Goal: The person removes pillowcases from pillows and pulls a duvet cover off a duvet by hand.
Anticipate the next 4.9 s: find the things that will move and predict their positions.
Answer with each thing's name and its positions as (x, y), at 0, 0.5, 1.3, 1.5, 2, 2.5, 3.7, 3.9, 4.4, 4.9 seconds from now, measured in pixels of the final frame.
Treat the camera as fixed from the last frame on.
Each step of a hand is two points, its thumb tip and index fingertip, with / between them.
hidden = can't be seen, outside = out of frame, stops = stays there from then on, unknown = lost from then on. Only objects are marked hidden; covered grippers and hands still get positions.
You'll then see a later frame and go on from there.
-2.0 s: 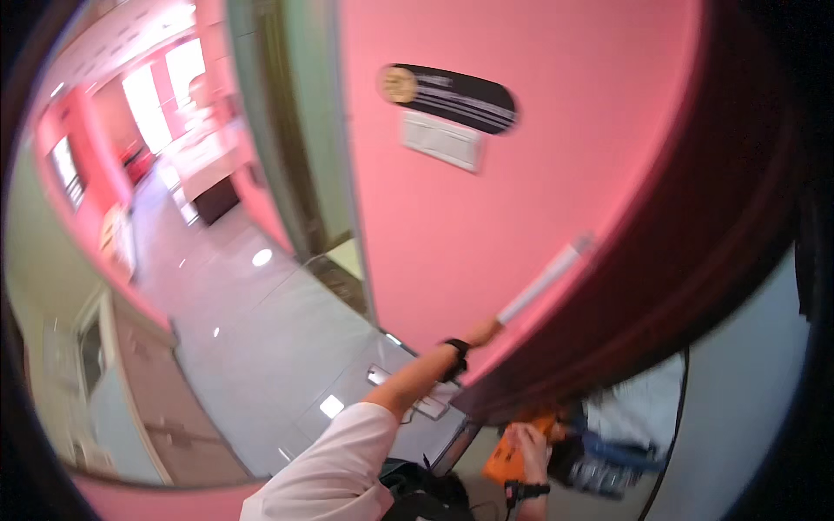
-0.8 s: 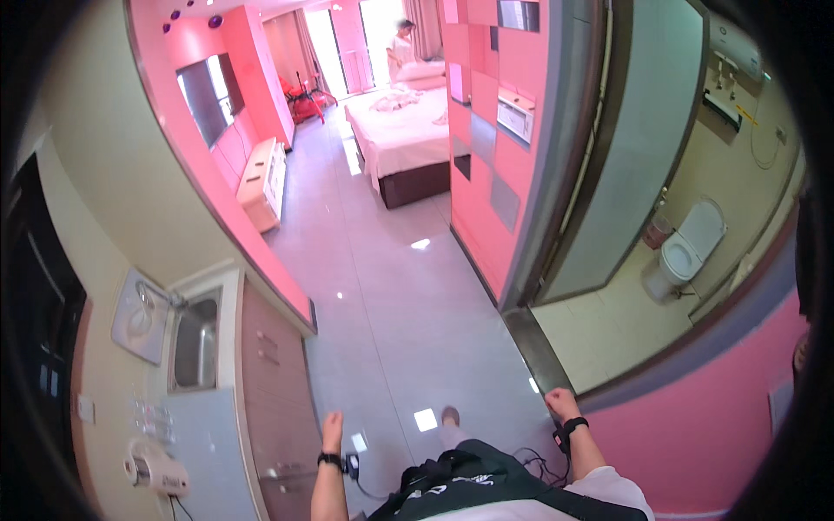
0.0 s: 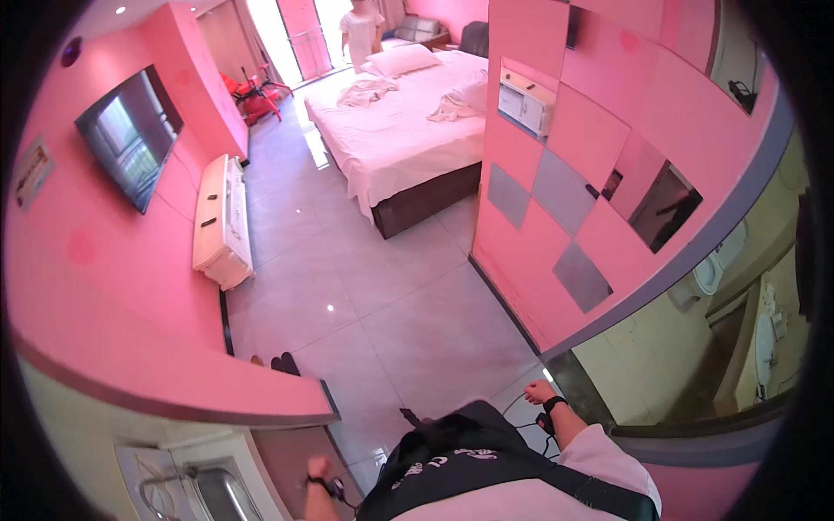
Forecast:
white duvet cover with patterned stripe: (460, 103) (460, 103) (460, 103) (460, 103) (460, 103) (460, 103) (443, 85) (421, 104) (401, 113) (389, 114)
left hand: (329, 460)/(331, 462) (325, 316)/(326, 316) (318, 192)/(319, 195) (354, 186)/(355, 187) (340, 222)/(340, 227) (346, 191)/(346, 198) (343, 188)/(344, 194) (349, 166)/(351, 172) (364, 161)/(375, 148) (352, 161)/(360, 153)
right hand: (523, 391)/(523, 395) (498, 324)/(501, 331) (444, 203)/(444, 207) (459, 194)/(460, 199) (476, 170)/(478, 175) (482, 121)/(491, 127) (439, 113)/(442, 112) (399, 136)/(402, 136) (377, 138)/(383, 139) (340, 113)/(344, 115)

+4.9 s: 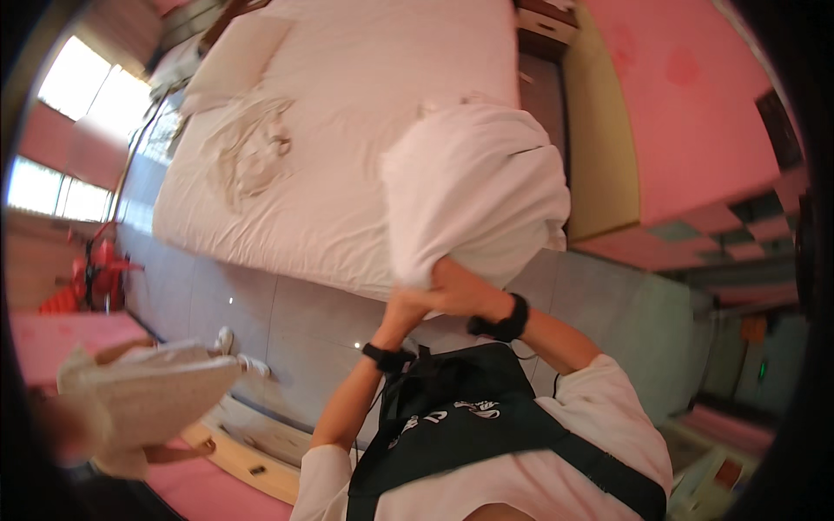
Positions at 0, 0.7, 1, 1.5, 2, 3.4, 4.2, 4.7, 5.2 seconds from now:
white duvet cover with patterned stripe: (472, 195) (418, 219) (414, 219) (422, 210) (391, 203) (423, 160) (396, 149) (348, 162) (346, 143)
left hand: (435, 302)/(427, 277) (326, 306)/(317, 297) (341, 299)/(341, 291) (383, 269)/(360, 233) (257, 291)/(259, 289) (249, 283)/(251, 282) (258, 277)/(265, 276) (235, 243)/(238, 242) (244, 203)/(239, 189)
right hand: (418, 291)/(417, 280) (459, 255)/(468, 247) (360, 288)/(356, 282) (463, 241)/(470, 240) (466, 218)/(468, 233) (485, 253)/(486, 274) (470, 211)/(463, 213) (376, 260)/(378, 265) (330, 258)/(336, 261)

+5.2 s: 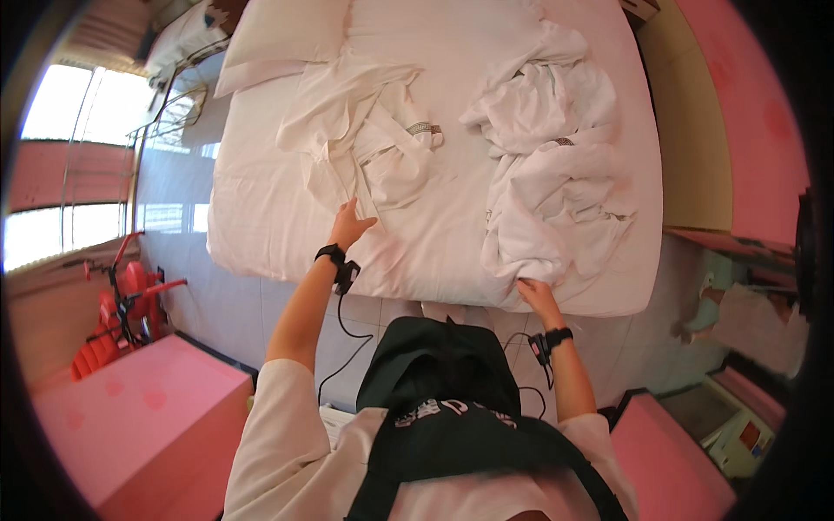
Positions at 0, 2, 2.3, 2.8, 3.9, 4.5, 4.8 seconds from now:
white duvet cover with patterned stripe: (550, 163) (558, 113) stops
small crumpled white linen: (365, 137) (465, 330) (446, 413) (365, 517) (326, 468) (337, 456) (337, 456)
left hand: (373, 221)/(352, 200) (397, 323)/(404, 315) (367, 330)/(371, 326) (376, 331)/(379, 322) (375, 417)/(381, 409) (191, 267)/(194, 264) (187, 310)/(190, 310)
right hand: (519, 285)/(516, 283) (438, 413)/(446, 400) (422, 446)/(430, 442) (342, 513)/(350, 515) (318, 447)/(316, 444) (349, 388)/(348, 387) (322, 313)/(323, 312)

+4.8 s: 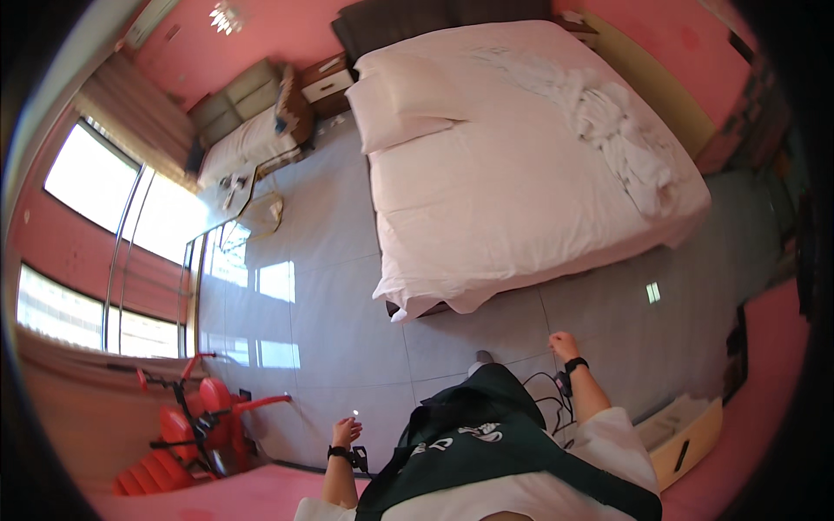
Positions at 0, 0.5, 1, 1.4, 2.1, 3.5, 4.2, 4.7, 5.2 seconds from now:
white pillow: (424, 89) (424, 89) (424, 89) (424, 89) (424, 89) (403, 151) (391, 117) (319, 58) (295, 34)
pinkish-white pillow: (383, 117) (383, 117) (383, 117) (383, 117) (383, 117) (382, 89) (378, 75) (300, 63) (218, 68)
left hand: (353, 417)/(355, 417) (387, 466)/(392, 467) (273, 376)/(277, 379) (272, 298)/(277, 300) (250, 241)/(252, 244) (359, 104)/(358, 104) (372, 92)/(374, 95) (308, 73)/(312, 73) (231, 83)/(231, 82)
right hand: (551, 337)/(549, 339) (451, 288)/(452, 291) (408, 248)/(416, 248) (413, 188)/(421, 195) (408, 134)/(416, 146) (409, 202)/(412, 219) (432, 133)/(434, 148) (351, 34)/(364, 34) (303, 6)/(310, 1)

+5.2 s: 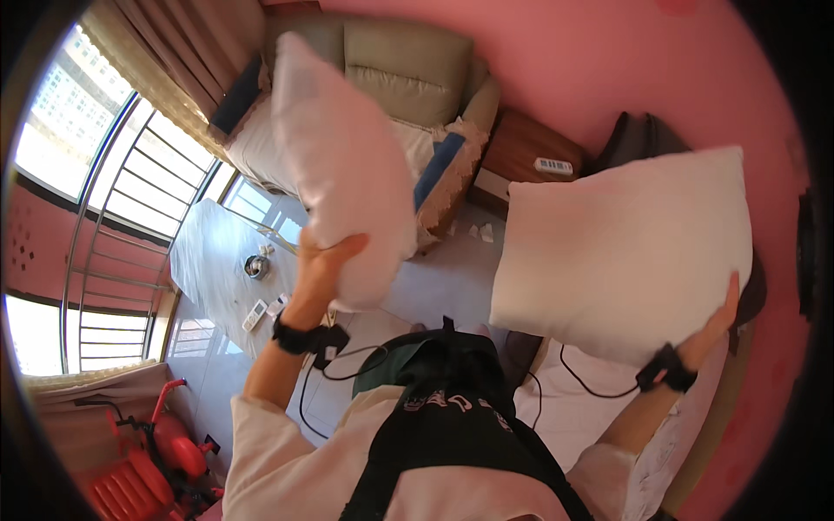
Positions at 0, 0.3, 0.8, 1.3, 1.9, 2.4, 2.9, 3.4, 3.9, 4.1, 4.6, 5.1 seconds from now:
white pillow: (623, 254) (570, 118) (430, 121) (435, 146) (490, 159) (490, 159) hidden hidden hidden hidden hidden hidden
pinkish-white pillow: (341, 169) (269, 175) (278, 195) (284, 90) (413, 123) (441, 117) hidden hidden hidden hidden hidden hidden
white bed sheet: (599, 404) (599, 404) (599, 404) (599, 404) (599, 404) (599, 404) (661, 359) (660, 371) (699, 352) (702, 356) (698, 396) (656, 471)
left hand: (366, 250)/(367, 230) (273, 218)/(266, 199) (250, 222)/(244, 216) (248, 76)/(243, 78) (408, 158)/(407, 145) (508, 178)/(501, 173) (564, 228)/(543, 227) (560, 213)/(557, 213) (674, 230)/(670, 232) (680, 231)/(674, 236) (624, 311)/(619, 307) (670, 357)/(656, 368)
right hand: (715, 310)/(724, 285) (708, 119)/(697, 95) (510, 114)/(505, 118) (490, 196)/(487, 202) (516, 321)/(509, 325) (537, 378)/(530, 377) (510, 382)/(502, 380) (543, 328)/(535, 326) (636, 281)/(646, 297) (656, 300)/(658, 309) (677, 328)/(680, 329) (614, 370)/(620, 363)

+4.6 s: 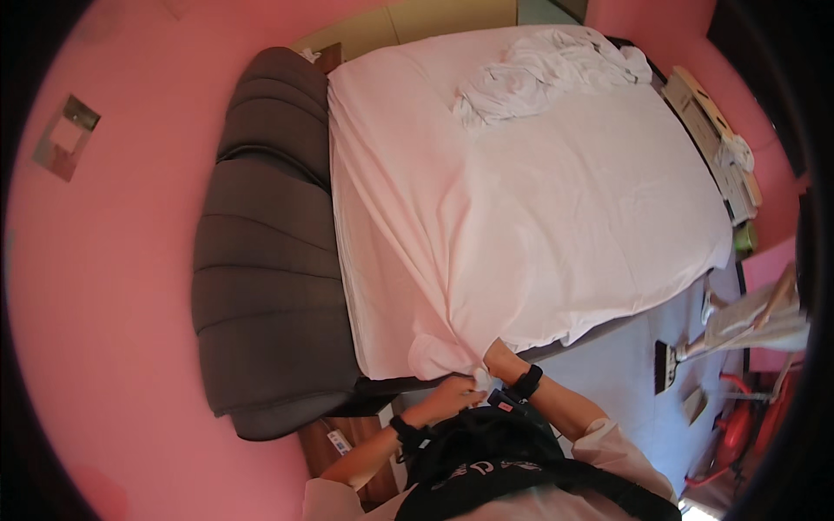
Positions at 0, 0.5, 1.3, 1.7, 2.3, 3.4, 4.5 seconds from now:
white bed sheet: (528, 208) (642, 200) (669, 192) (683, 199) (665, 175) (633, 157) (633, 157)
left hand: (477, 395)/(473, 397) (465, 246)/(480, 245) (603, 258)/(597, 257) (638, 241)/(635, 240) (663, 177)/(658, 169) (696, 220)/(689, 222) (700, 182)/(695, 187)
right hand: (467, 337)/(460, 322) (554, 384)/(540, 376) (632, 264)/(628, 258) (677, 267)/(673, 262) (713, 294)/(708, 296) (738, 326)/(735, 327) (741, 196)/(739, 197)

